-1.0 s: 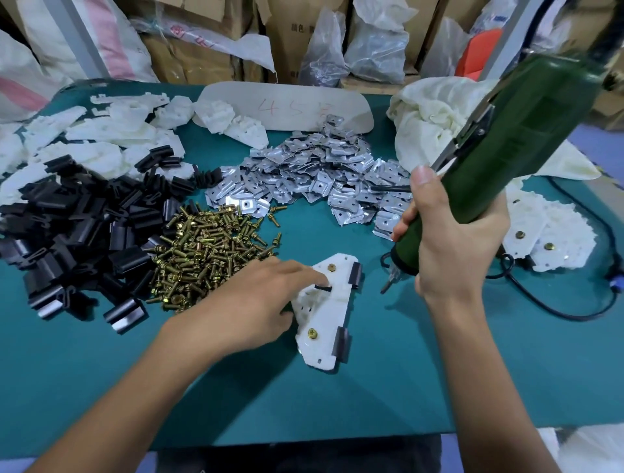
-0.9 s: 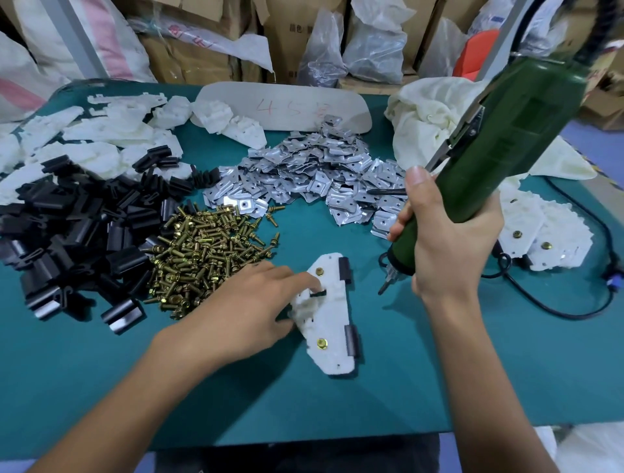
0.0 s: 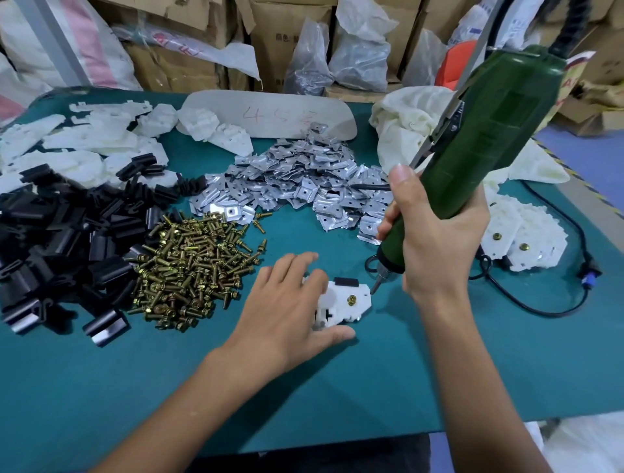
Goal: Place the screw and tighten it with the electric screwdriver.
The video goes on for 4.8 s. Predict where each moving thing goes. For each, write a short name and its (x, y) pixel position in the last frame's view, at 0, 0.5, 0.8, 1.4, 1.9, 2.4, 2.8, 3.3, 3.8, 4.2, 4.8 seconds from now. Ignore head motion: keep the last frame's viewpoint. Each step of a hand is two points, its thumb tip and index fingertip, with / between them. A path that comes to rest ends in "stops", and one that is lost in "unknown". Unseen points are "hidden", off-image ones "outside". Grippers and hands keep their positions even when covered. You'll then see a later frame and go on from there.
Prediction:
green electric screwdriver: (471, 154) (454, 156) (433, 153) (424, 154) (421, 153) stops
white plastic plate with black clips and brass screws: (324, 302) (310, 292) stops
left hand: (355, 329)/(321, 290) (348, 315)/(310, 274) (344, 310)/(308, 273) (344, 310)/(308, 271) (342, 310)/(309, 272) (340, 308)/(311, 272) stops
right hand: (392, 164)/(414, 179) (383, 162)/(395, 181) (366, 160)/(384, 175) (361, 164)/(376, 178) (355, 168)/(372, 177) (356, 172)/(374, 181) stops

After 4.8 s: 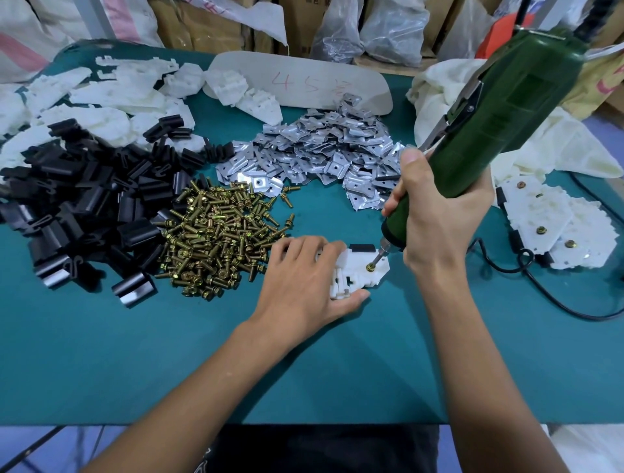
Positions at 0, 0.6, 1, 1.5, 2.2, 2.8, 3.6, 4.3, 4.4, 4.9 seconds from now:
green electric screwdriver: (482, 131) (477, 131) (471, 131) (477, 130) (479, 131) (470, 130) (433, 133) (467, 209) (468, 233) (434, 270)
white plastic plate with black clips and brass screws: (338, 271) (338, 271) (337, 271) (336, 270) (336, 269) (336, 269) (337, 285) (336, 283) (335, 283) (334, 249)
left hand: (366, 289)/(338, 251) (365, 287)/(337, 250) (362, 284)/(335, 248) (361, 284)/(334, 247) (361, 284)/(333, 245) (362, 283)/(333, 245) (352, 307)/(341, 256) (358, 306)/(341, 256) (356, 307)/(341, 256) (340, 264)/(328, 242)
right hand: (404, 147)/(422, 159) (402, 150)/(420, 160) (398, 150)/(415, 161) (399, 145)/(419, 161) (399, 149)/(419, 160) (395, 150)/(416, 159) (367, 179)/(382, 179) (424, 212)/(441, 206) (430, 237)/(447, 231) (413, 261)/(443, 236)

